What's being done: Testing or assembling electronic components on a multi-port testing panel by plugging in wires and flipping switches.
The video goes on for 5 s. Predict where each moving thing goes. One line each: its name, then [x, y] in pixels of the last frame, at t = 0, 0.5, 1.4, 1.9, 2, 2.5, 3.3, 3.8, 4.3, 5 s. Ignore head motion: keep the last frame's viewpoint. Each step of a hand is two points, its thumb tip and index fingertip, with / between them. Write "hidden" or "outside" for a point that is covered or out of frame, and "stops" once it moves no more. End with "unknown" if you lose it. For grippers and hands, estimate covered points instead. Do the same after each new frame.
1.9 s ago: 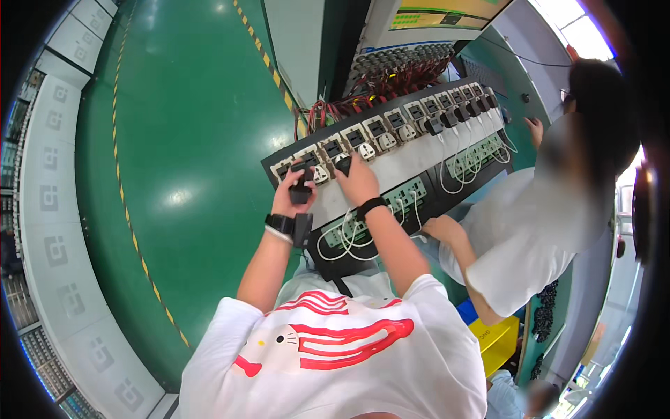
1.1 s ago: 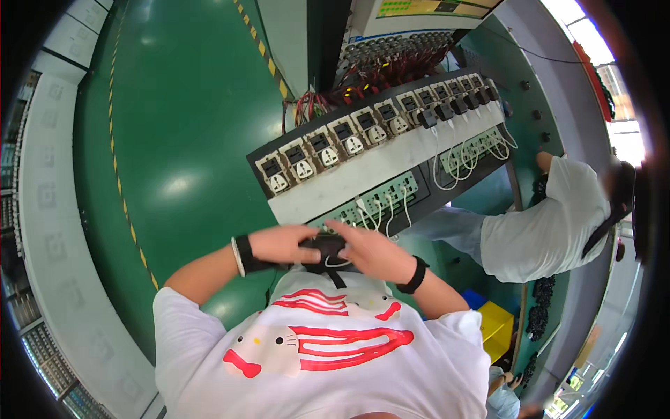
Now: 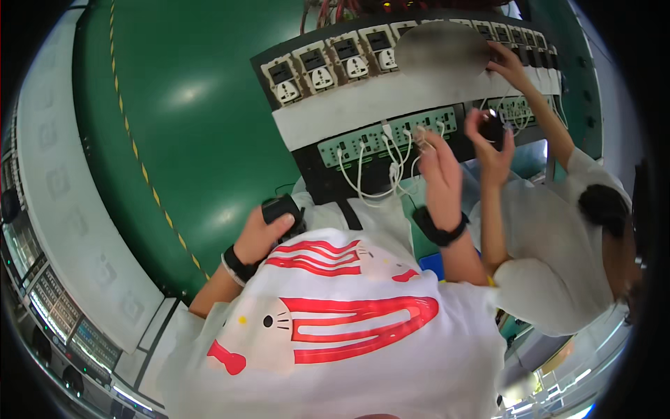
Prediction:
black power adapter: hidden hidden [499, 282] [570, 269] [583, 250] [579, 141] [583, 140] [583, 140] [583, 140] hidden
black power adapter: [280, 212] [341, 231] [487, 287] [529, 274] [533, 270] [564, 232] [582, 125] [582, 125] [582, 125] hidden
black power adapter: hidden hidden hidden hidden hidden hidden [569, 189] [569, 174] [601, 277] [436, 309]
black power adapter: hidden hidden hidden hidden hidden hidden [559, 186] [558, 167] [547, 276] [426, 310]
left hand: [289, 215]/[291, 212] [347, 209]/[356, 209] [498, 291]/[495, 290] [545, 271]/[541, 278] [546, 267]/[542, 276] [571, 229]/[569, 228] [553, 191]/[563, 180] [557, 172]/[561, 162] [555, 269]/[558, 260] [425, 301]/[431, 288]
right hand: [421, 151]/[420, 141] [340, 256]/[351, 210] [496, 288]/[504, 277] [573, 270]/[577, 264] [586, 250]/[588, 245] [586, 144]/[584, 138] [564, 194]/[568, 178] [562, 179]/[565, 173] [594, 292]/[599, 281] [436, 315]/[434, 313]

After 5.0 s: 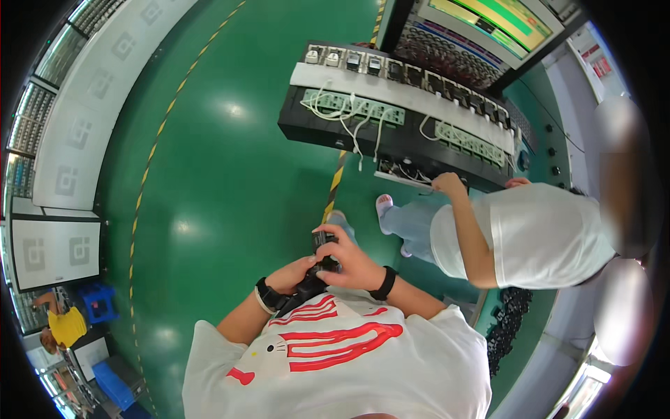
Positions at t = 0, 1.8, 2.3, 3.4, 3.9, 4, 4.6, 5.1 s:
black power adapter: [326, 243] [345, 74] [335, 64] stops
black power adapter: hidden [277, 65] [277, 58] [314, 60] stops
black power adapter: [312, 279] [266, 77] [268, 79] [355, 61] stops
white USB cable: hidden hidden hidden hidden [322, 58] [300, 60] [312, 26] [316, 82]
left hand: [316, 254]/[330, 253] [277, 64]/[281, 72] [287, 68]/[287, 77] [352, 69]/[364, 64] [357, 59]/[367, 64] [350, 50]/[360, 54] [306, 66]/[318, 61] [308, 68]/[319, 64]
right hand: [322, 270]/[321, 254] [338, 71]/[353, 72] [270, 65]/[286, 49] [303, 75]/[323, 71] [323, 96]/[330, 102] [321, 89]/[322, 94] [313, 71]/[323, 67] [327, 135]/[328, 130]

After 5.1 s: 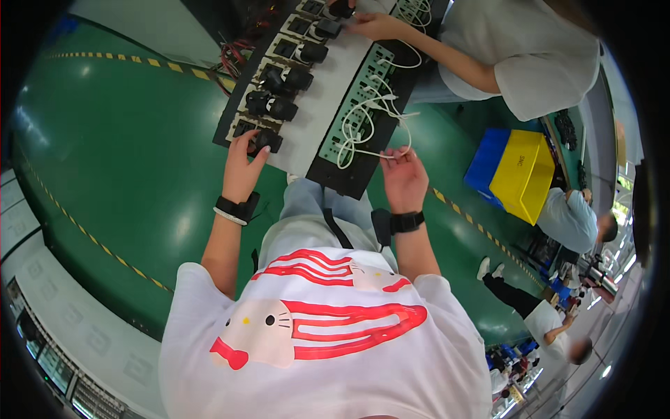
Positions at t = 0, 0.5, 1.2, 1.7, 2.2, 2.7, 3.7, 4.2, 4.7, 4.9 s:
white USB cable: [375, 154] [340, 154] [349, 183] [339, 191] stops
white USB cable: hidden hidden hidden [353, 140] [366, 117] [355, 153] [347, 157] [313, 165] stops
white USB cable: hidden hidden hidden hidden hidden hidden [363, 98] [351, 109] [391, 99] [338, 122]
left hand: [267, 149]/[256, 132] [269, 139]/[264, 124] [269, 141]/[265, 126] [269, 141]/[266, 124] [368, 130]/[369, 131] [324, 140]/[325, 130] [281, 114]/[282, 102] [281, 111]/[282, 100] [286, 83]/[284, 73] [296, 86]/[295, 72]
right hand: [413, 153]/[404, 148] [329, 174]/[318, 180] [281, 147]/[283, 149] [376, 136]/[379, 136] [374, 146]/[364, 146] [357, 131]/[345, 134] [300, 120]/[299, 122] [355, 86]/[367, 102] [416, 81]/[394, 75] [326, 92]/[326, 98]

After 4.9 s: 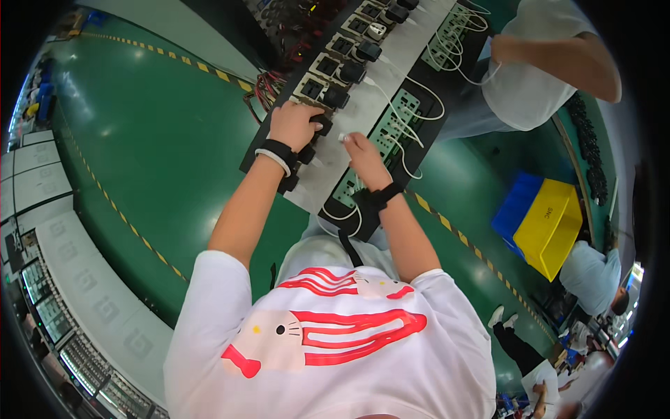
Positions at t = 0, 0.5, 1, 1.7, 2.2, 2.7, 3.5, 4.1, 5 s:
black power adapter: [296, 121] [296, 121] [296, 121] [296, 121] [296, 121] [296, 121] [296, 121] [296, 121] [254, 102]
black power adapter: hidden hidden hidden hidden hidden hidden hidden [281, 136] [251, 112]
white USB cable: [353, 168] [336, 180] [346, 174] stops
white USB cable: [404, 162] [404, 162] [399, 165] [405, 156] [392, 156] [393, 155] [396, 156] [377, 153] [377, 153]
left hand: [318, 127]/[319, 113] [314, 129]/[317, 114] [304, 129]/[309, 113] [333, 95]/[323, 83] [332, 102]/[328, 87] [334, 103]/[329, 87] [340, 99]/[333, 88] [285, 144]/[282, 110] [262, 116]/[247, 89]
right hand: [345, 137]/[345, 142] [334, 136]/[334, 140] [429, 146]/[427, 145] [378, 142]/[366, 149] [356, 108]/[354, 114] [355, 110]/[354, 116] [352, 104]/[353, 113] [402, 182]/[396, 177] [391, 173]/[396, 170]

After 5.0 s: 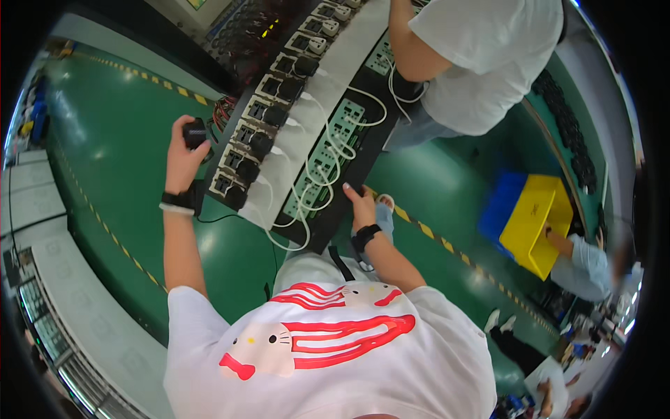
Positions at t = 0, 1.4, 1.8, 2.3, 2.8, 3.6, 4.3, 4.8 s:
black power adapter: [194, 132] [322, 48] [317, 43] stops
black power adapter: [196, 140] [301, 122] [315, 99] [333, 27] [323, 30] hidden hidden hidden
black power adapter: hidden hidden hidden hidden hidden hidden [542, 90] [450, 119]
left hand: [208, 143]/[193, 119] [314, 128]/[303, 114] [309, 114]/[295, 101] [293, 141]/[289, 129] [299, 156]/[298, 143] [463, 129]/[465, 129] [514, 102]/[510, 106] [431, 94]/[437, 96]
right hand: [345, 185]/[354, 182] [327, 56]/[319, 34] [325, 118]/[306, 91] [332, 36]/[331, 20] [328, 34]/[315, 21] [529, 87]/[531, 90] [535, 89]/[540, 91] [463, 129]/[459, 102]

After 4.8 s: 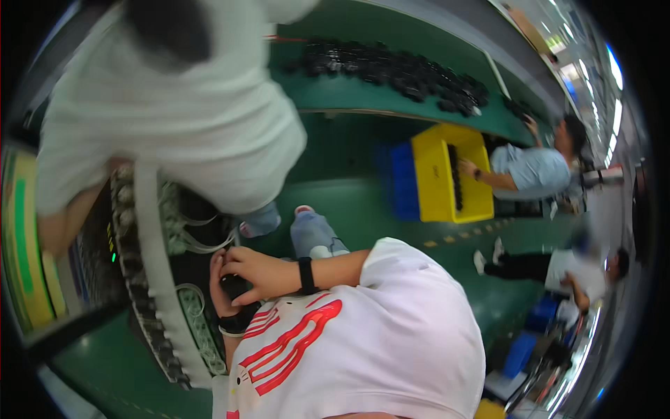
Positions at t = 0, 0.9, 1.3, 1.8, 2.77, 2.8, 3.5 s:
black power adapter: [234, 286] [205, 324] [134, 198] [138, 207] [122, 224] stops
black power adapter: hidden [197, 326] [182, 329] [179, 324] [163, 284] [159, 279] [137, 185]
left hand: [215, 261]/[224, 249] [200, 323]/[195, 318] [179, 323]/[176, 320] [176, 316]/[175, 313] [174, 293]/[151, 288] [172, 291]/[149, 285] [164, 312]/[154, 304]
right hand: [240, 303]/[226, 273] [215, 323]/[195, 313] [134, 210]/[131, 191] [139, 216]/[133, 198] [169, 287]/[157, 274] [163, 280]/[154, 268] [138, 190]/[132, 174]

